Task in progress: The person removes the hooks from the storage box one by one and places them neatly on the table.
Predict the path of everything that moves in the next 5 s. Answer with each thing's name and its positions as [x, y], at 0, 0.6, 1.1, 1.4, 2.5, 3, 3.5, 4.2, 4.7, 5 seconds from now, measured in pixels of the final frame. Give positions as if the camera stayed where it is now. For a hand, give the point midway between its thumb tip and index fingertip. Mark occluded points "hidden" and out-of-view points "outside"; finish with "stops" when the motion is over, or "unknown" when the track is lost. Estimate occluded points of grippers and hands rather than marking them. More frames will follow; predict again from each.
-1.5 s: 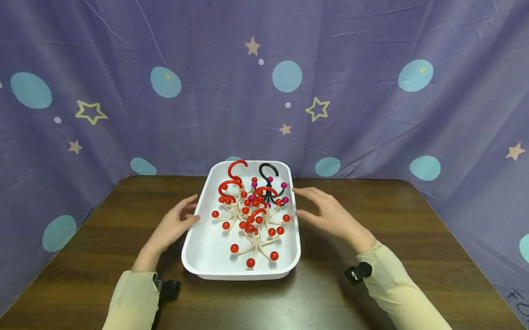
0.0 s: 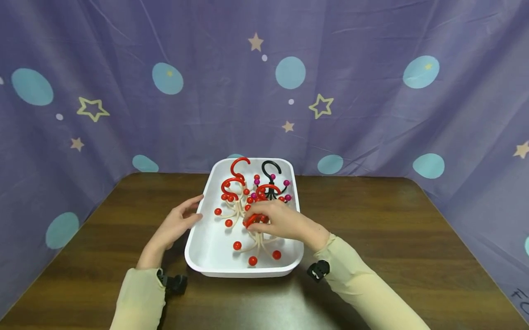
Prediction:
cream multi-arm hook with red top and red balls: [259, 237] [258, 236] [261, 232] [270, 224] [312, 200] [319, 191] [320, 188] stops
right hand: [240, 227] [241, 223] [243, 217] [251, 208] [297, 176] [305, 167] [308, 162] stops

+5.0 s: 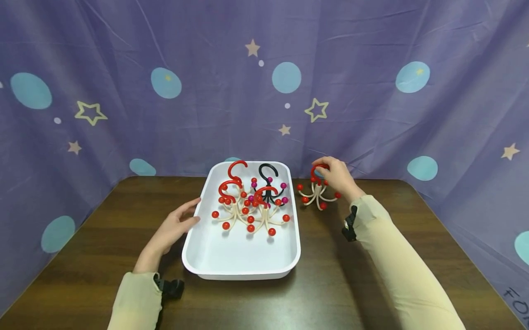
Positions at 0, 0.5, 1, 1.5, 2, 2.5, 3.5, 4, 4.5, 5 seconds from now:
cream multi-arm hook with red top and red balls: [265, 213] [265, 213] [265, 213] [265, 213] [266, 214] [267, 211] [285, 201] [304, 199] [318, 201] [321, 204]
right hand: [308, 166] [294, 166] [270, 183] [256, 192] [251, 194] [253, 190] [273, 173] [295, 171] [309, 174] [313, 179]

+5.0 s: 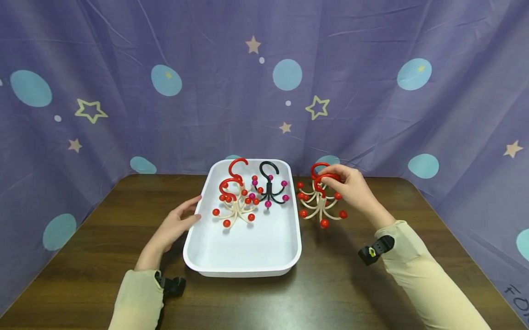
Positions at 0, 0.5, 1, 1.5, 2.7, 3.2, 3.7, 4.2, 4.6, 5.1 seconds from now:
right hand: [314, 177] [322, 178] [322, 184] [321, 184] [272, 165] [266, 165] [265, 167] [268, 163] [269, 156] [274, 155]

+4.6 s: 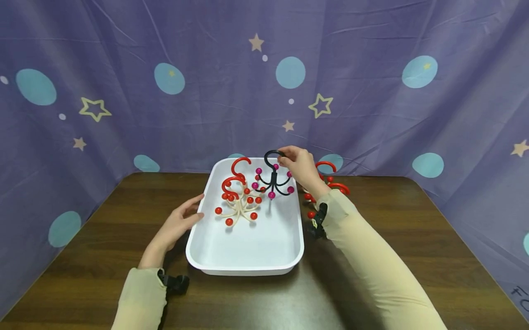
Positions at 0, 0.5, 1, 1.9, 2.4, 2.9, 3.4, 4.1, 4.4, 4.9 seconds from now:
black multi-arm hook with magenta balls: [274, 176] [278, 180] [290, 185] [319, 208] [335, 223] [334, 234] stops
right hand: [272, 155] [277, 154] [291, 158] [321, 180] [339, 194] [336, 207] [334, 213] [333, 208] [314, 192] [273, 174]

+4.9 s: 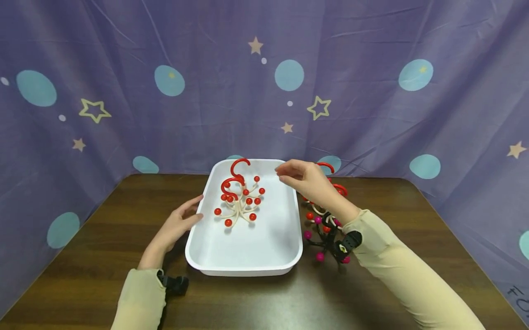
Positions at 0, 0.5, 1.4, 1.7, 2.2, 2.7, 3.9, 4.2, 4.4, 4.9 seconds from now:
cream multi-arm hook with red top and red balls: [237, 204] [237, 204] [237, 204] [237, 205] [237, 204] [245, 199] [297, 171] [314, 168] [326, 164] [351, 161]
right hand: [272, 175] [244, 175] [220, 181] [219, 183] [222, 180] [228, 173] [289, 140] [309, 135] [323, 130] [350, 128]

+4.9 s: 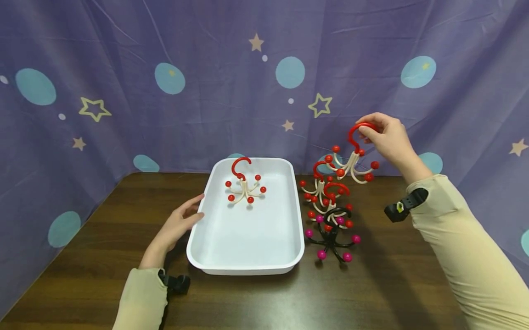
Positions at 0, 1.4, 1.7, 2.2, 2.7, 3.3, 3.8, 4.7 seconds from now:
cream multi-arm hook with red top and red balls: [353, 159] [360, 181] [358, 184] stops
right hand: [351, 126] [358, 157] [355, 162] [354, 161] [338, 145] [292, 139] [259, 142] [231, 159]

